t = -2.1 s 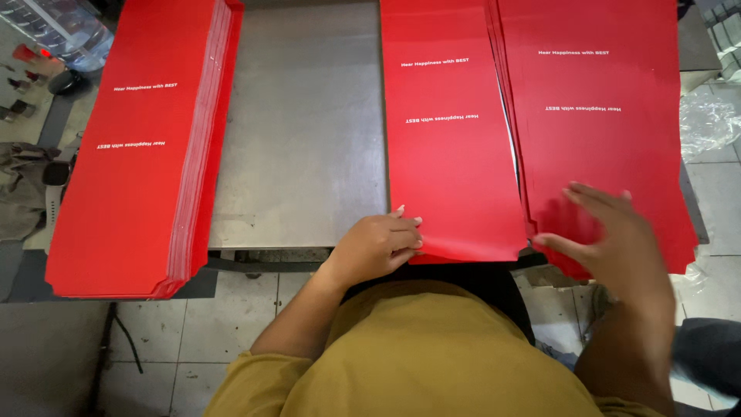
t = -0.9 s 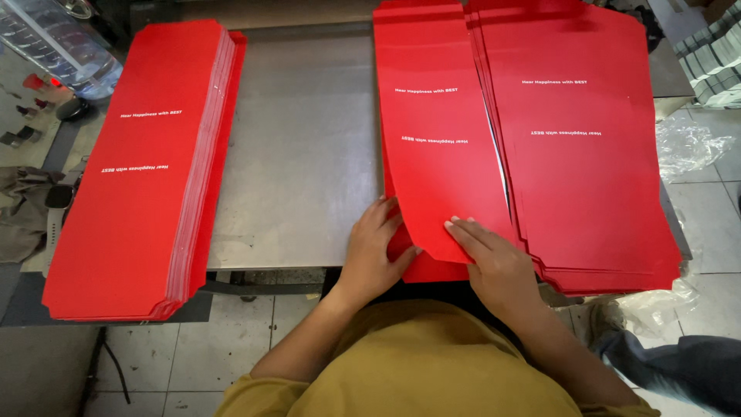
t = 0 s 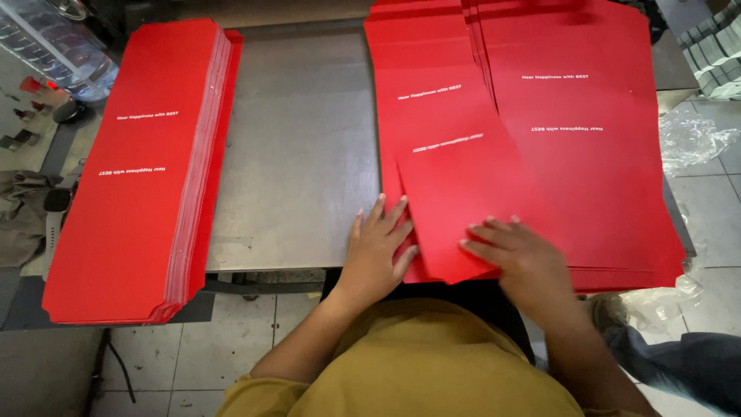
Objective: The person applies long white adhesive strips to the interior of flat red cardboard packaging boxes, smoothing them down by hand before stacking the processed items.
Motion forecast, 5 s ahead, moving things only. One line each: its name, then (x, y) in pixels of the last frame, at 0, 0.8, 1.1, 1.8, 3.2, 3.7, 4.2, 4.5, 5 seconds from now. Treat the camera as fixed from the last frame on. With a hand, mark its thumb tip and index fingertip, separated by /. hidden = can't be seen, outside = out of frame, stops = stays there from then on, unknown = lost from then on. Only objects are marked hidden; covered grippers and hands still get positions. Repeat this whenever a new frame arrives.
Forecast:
red cardboard box blank: (440, 120) (555, 123) (571, 112) (567, 101) stops
red cardboard box blank with white back: (390, 156) (390, 156) (390, 156) (432, 119) (431, 118) (431, 120) (485, 111) (435, 129) (433, 104)
left hand: (415, 251)/(416, 222) (435, 291)/(424, 236) (432, 291)/(425, 247) (403, 267)/(406, 259) (406, 232)/(391, 215) (410, 225)/(381, 193) (420, 231)/(397, 189) (412, 230)/(390, 187) (406, 227)/(385, 181)
right hand: (499, 257)/(462, 238) (614, 276)/(572, 236) (614, 263)/(572, 227) (521, 280)/(535, 209) (459, 261)/(439, 221) (461, 254)/(436, 228) (546, 238)/(550, 219) (484, 252)/(480, 252) (464, 237)/(460, 222)

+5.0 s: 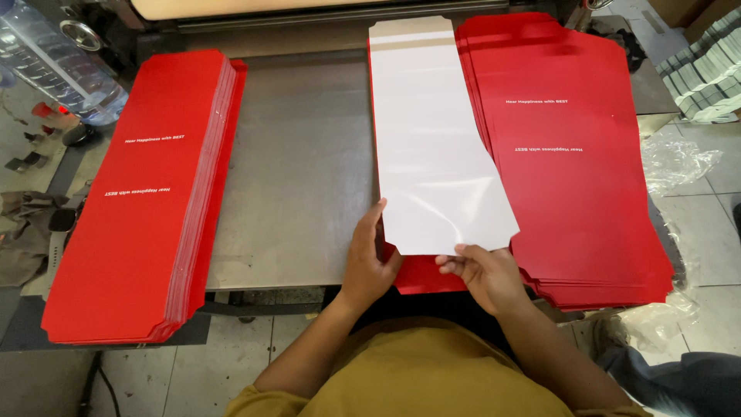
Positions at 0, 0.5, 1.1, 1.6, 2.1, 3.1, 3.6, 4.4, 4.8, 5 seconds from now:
red cardboard box blank with white back: (428, 127) (426, 119) (429, 114) (424, 110) stops
left hand: (404, 243)/(383, 200) (396, 238)/(401, 210) (400, 227)/(399, 205) (401, 219)/(400, 204) (401, 216)/(401, 202) (401, 218)/(403, 206) stops
right hand: (460, 253)/(456, 240) (462, 237)/(451, 231) (472, 215)/(455, 229) (476, 210)/(459, 225) (475, 214)/(459, 223) (472, 216)/(457, 221) (474, 215)/(463, 234) (440, 244)/(439, 208) (439, 247)/(437, 219) (437, 243)/(437, 230)

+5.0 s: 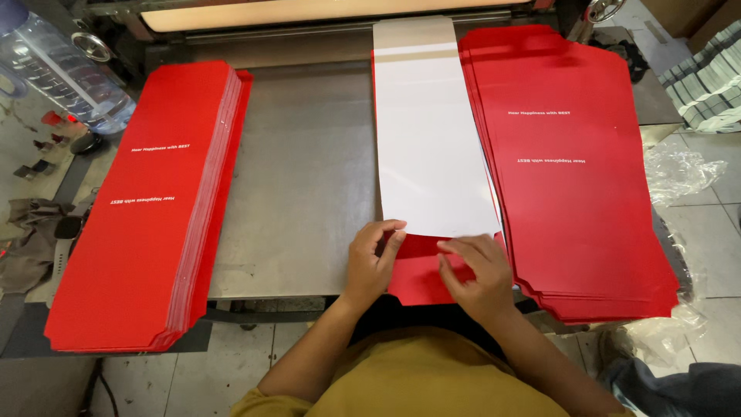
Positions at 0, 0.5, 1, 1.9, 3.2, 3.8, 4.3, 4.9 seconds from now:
right hand: (439, 257)/(439, 245) (448, 242)/(437, 237) stops

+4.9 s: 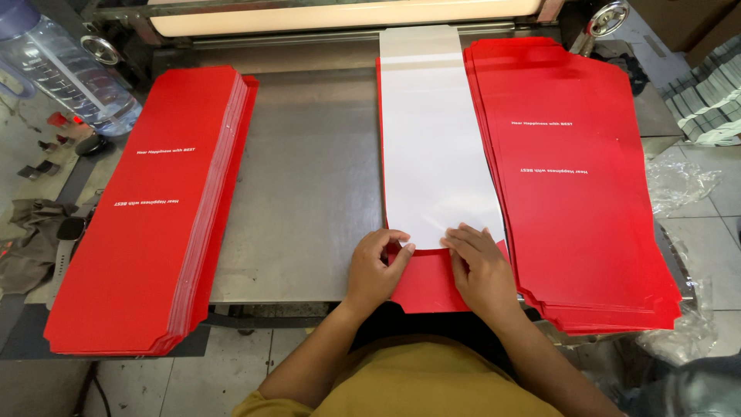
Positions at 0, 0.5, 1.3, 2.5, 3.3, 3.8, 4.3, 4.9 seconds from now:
red cardboard box blank with white back: (433, 131) (431, 130) (433, 130) (433, 130) (433, 130) (432, 131) (431, 130) (427, 109)

